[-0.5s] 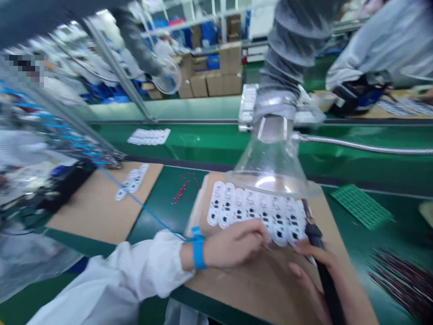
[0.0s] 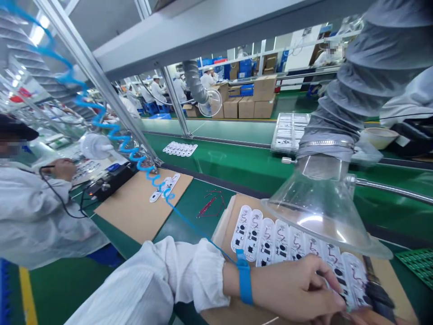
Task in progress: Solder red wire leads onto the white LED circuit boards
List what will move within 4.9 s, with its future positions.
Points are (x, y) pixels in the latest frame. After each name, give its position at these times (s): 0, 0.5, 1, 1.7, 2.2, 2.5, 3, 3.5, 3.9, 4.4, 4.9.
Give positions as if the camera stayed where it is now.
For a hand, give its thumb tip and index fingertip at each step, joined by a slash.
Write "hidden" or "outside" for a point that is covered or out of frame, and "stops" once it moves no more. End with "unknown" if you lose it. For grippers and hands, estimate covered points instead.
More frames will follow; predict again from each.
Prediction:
thin silver solder wire: (340, 292) (298, 250) (299, 258) (303, 264) (303, 261) (305, 263) (290, 246) (294, 250) stops
left hand: (341, 319)/(335, 300) (301, 253)/(291, 261) (295, 257)/(287, 263) (301, 264)/(293, 270) (299, 259)/(292, 267) (301, 262)/(294, 269) (288, 243)/(277, 250) (291, 248)/(283, 255) (291, 250)/(282, 256) (291, 254)/(282, 259) (289, 248)/(280, 254)

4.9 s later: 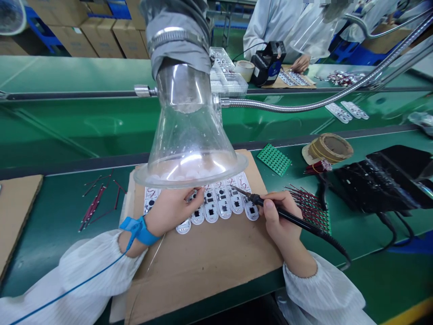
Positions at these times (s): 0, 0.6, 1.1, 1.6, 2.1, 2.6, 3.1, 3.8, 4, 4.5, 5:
black soldering iron: (274, 209) (271, 208) (279, 205) (265, 204) (267, 207) (261, 206) (256, 204) (256, 205) (251, 205) (253, 204) (239, 204)
thin silver solder wire: (204, 188) (196, 186) (189, 190) (191, 190) (190, 189) (192, 191) (181, 189) (180, 190) (181, 190) (165, 188) (171, 191)
left hand: (200, 188)/(196, 197) (193, 187)/(198, 189) (185, 192)/(184, 198) (188, 192)/(186, 198) (187, 190)/(183, 198) (190, 192)/(187, 199) (176, 190)/(175, 198) (176, 190)/(175, 199) (177, 191)/(175, 199) (162, 189)/(162, 196) (167, 190)/(167, 200)
right hand: (262, 199)/(262, 201) (260, 199)/(259, 200) (271, 195)/(268, 199) (256, 196)/(254, 198) (259, 197)/(256, 199) (250, 197)/(249, 199) (245, 195)/(244, 197) (245, 198)/(244, 198) (239, 199)/(239, 198) (239, 196)/(239, 198) (226, 197)/(225, 198)

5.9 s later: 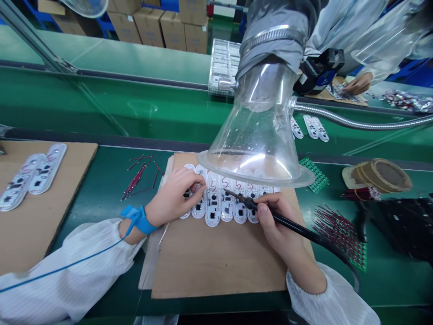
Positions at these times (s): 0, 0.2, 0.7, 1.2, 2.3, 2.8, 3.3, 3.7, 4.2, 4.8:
black soldering iron: (271, 213) (270, 212) (266, 216) (262, 216) (261, 217) (251, 205) (246, 208) (248, 205) (241, 205) (231, 204)
thin silver solder wire: (206, 185) (189, 177) (192, 191) (195, 192) (193, 187) (182, 181) (182, 182) (182, 181) (183, 183) (174, 180)
left hand: (202, 185)/(201, 192) (184, 178)/(188, 180) (187, 191)/(188, 195) (190, 193)/(191, 196) (188, 187)/(190, 190) (180, 184)/(179, 186) (180, 185)/(179, 187) (179, 184)/(178, 186) (180, 185)/(179, 188) (171, 182)/(170, 184)
right hand: (256, 203)/(254, 203) (259, 203)/(256, 203) (252, 204)/(249, 207) (248, 206)/(246, 207) (250, 208)/(248, 207) (237, 199)/(238, 196) (231, 199)/(232, 197) (234, 199)/(235, 195) (225, 200)/(227, 197) (218, 197)/(219, 195)

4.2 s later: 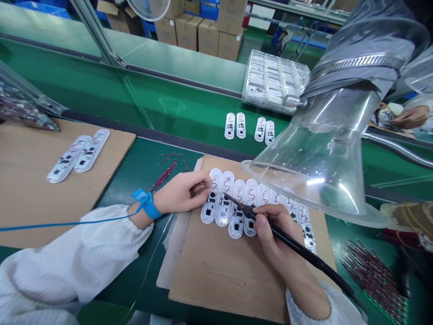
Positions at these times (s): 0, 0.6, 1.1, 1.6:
black soldering iron: (269, 225) (260, 221) (258, 220) (255, 218)
thin silver solder wire: (210, 189) (202, 184) stops
left hand: (206, 190)/(206, 192) (199, 186)/(198, 188) (200, 187)/(199, 190) (197, 187)/(195, 188)
right hand: (253, 216)/(253, 212) (247, 212)/(247, 209) (245, 210)/(244, 210) (241, 209)/(240, 207)

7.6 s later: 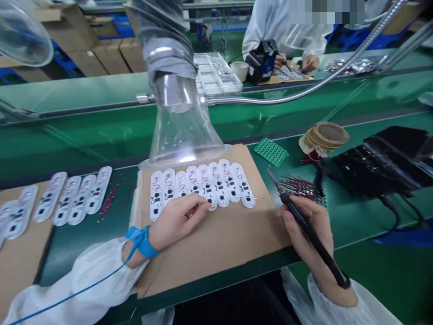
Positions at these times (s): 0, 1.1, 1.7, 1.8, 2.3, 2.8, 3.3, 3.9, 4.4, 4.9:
black soldering iron: hidden (306, 229) (305, 229) (303, 230) (302, 229) (305, 229) (290, 224) (286, 223) stops
thin silver solder wire: (210, 204) (207, 207) (208, 208) (208, 208) (208, 208) (205, 208) (200, 198) stops
left hand: (205, 204)/(205, 211) (202, 206)/(200, 212) (202, 207)/(200, 212) (203, 207)/(200, 212) (203, 206)/(201, 212) (200, 205)/(199, 210) (196, 199)/(194, 204) stops

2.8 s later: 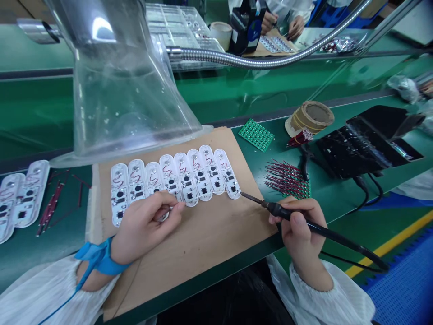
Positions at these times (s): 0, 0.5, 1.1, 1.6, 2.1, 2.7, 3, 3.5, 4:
black soldering iron: (292, 217) (276, 212) (272, 212) (269, 212) (269, 213) (273, 215) (265, 215) stops
thin silver solder wire: (183, 203) (177, 193) (178, 193) (179, 194) (178, 194) (163, 193) (167, 198) stops
left hand: (177, 201)/(175, 207) (171, 193)/(169, 201) (172, 195)/(169, 202) (173, 194)/(170, 202) (172, 194)/(169, 203) (158, 197)/(158, 203) (161, 198)/(161, 205) stops
right hand: (288, 209)/(282, 208) (270, 203)/(267, 205) (266, 205)/(263, 205) (262, 205)/(260, 205) (261, 208)/(259, 206) (266, 209)/(263, 206) (259, 206)/(254, 206) (254, 208)/(252, 208) (258, 208)/(254, 208)

